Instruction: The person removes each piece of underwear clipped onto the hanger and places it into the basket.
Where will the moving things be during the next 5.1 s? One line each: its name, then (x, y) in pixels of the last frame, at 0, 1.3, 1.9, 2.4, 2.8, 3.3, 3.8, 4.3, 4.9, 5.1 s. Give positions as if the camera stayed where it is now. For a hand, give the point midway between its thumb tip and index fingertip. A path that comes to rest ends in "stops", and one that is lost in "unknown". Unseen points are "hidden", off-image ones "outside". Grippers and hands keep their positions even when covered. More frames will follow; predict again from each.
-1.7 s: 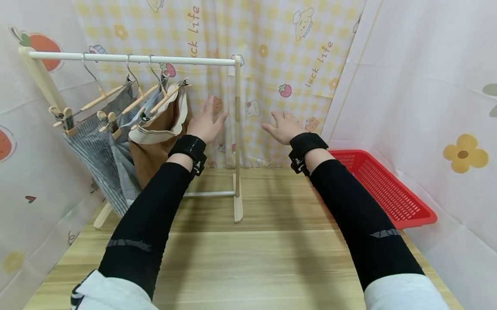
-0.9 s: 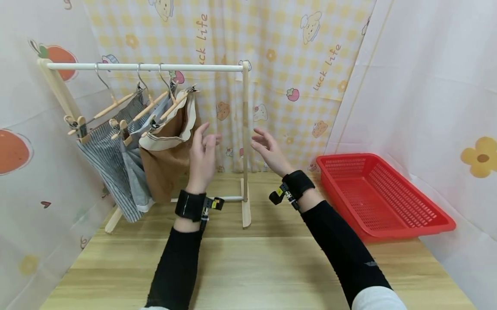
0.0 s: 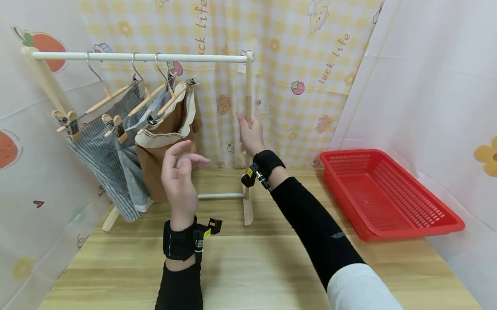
brown underwear with cream waistband: (162, 145) (162, 145) (182, 135) (191, 136) (192, 137) (188, 130) (186, 132) (186, 158) (173, 164) (173, 166)
wooden clip hanger: (172, 99) (172, 99) (176, 100) (179, 101) (182, 98) (176, 87) (174, 90) (173, 120) (158, 127) (158, 127)
left hand: (185, 150) (167, 141) (159, 149) (169, 115) (163, 116) (156, 103) (151, 108) (147, 144) (127, 160) (127, 161)

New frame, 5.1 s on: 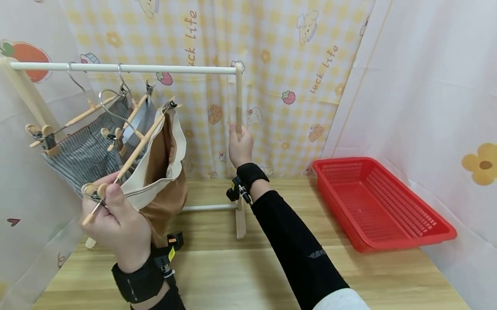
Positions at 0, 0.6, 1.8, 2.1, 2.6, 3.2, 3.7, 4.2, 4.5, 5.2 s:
brown underwear with cream waistband: (161, 179) (167, 182) (166, 183) (163, 186) (178, 192) (219, 198) (236, 200) (241, 203) (242, 202) (246, 204)
wooden clip hanger: (144, 139) (153, 141) (153, 144) (149, 145) (171, 151) (217, 160) (242, 164) (247, 169) stops
left hand: (110, 177) (120, 174) (111, 180) (106, 182) (118, 190) (153, 181) (183, 178) (185, 179) (186, 179) (193, 175)
right hand: (230, 132) (230, 130) (228, 130) (252, 142) (290, 158) (299, 156) (308, 153) (306, 154) (310, 154) (315, 157)

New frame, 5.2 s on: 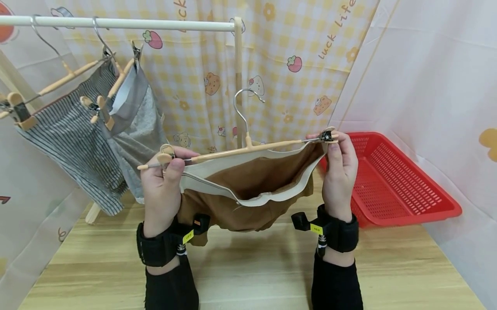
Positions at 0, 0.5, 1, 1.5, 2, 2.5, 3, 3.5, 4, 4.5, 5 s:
brown underwear with cream waistband: (247, 189) (245, 189) (246, 192) (249, 199) (250, 201) (250, 205) (250, 205) (250, 205) (253, 205) stops
wooden clip hanger: (249, 149) (247, 150) (244, 153) (251, 161) stops
left hand: (185, 157) (185, 157) (180, 158) (186, 161) (192, 163) (195, 159) (198, 166) (197, 167) (199, 171) (202, 175) (201, 166)
right hand: (325, 137) (323, 137) (323, 148) (308, 159) (305, 165) (304, 163) (303, 165) (304, 159) (313, 162) (316, 158) (310, 159)

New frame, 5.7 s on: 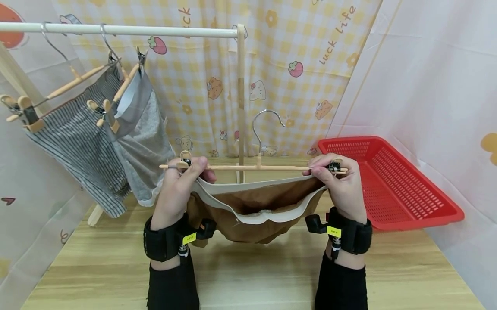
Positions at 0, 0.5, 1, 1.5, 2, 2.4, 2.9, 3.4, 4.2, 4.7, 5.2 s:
left hand: (206, 168) (200, 164) (205, 167) (196, 169) (198, 168) (198, 167) (198, 167) stops
right hand: (309, 169) (313, 168) (317, 164) (312, 161) (314, 161) (314, 161) (314, 162) (315, 162) (313, 157) (318, 171) (318, 168)

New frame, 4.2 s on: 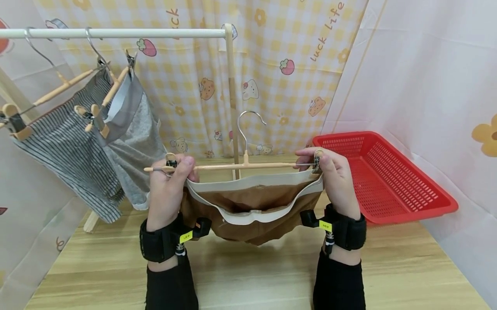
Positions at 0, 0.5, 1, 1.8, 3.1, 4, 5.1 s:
right hand: (305, 155) (310, 168) (310, 165) (308, 163) stops

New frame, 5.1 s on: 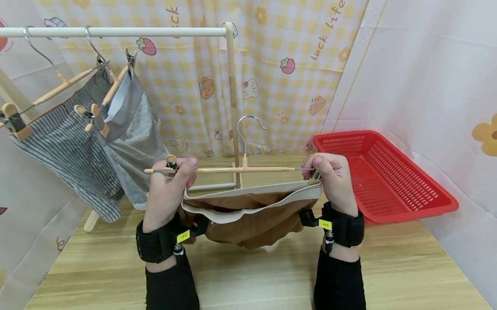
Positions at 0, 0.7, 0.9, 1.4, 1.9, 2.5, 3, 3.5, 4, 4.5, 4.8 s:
brown underwear with cream waistband: (248, 214) (246, 211) (246, 208) (248, 208) (245, 211) (218, 216) (218, 217) (216, 219) stops
wooden clip hanger: (245, 169) (244, 167) (245, 167) (246, 166) (247, 166) (247, 166) (248, 168) (254, 164) stops
left hand: (186, 175) (189, 167) (190, 167) (191, 166) (192, 167) (193, 167) (195, 163) (195, 164) (189, 161) (191, 159) (195, 162)

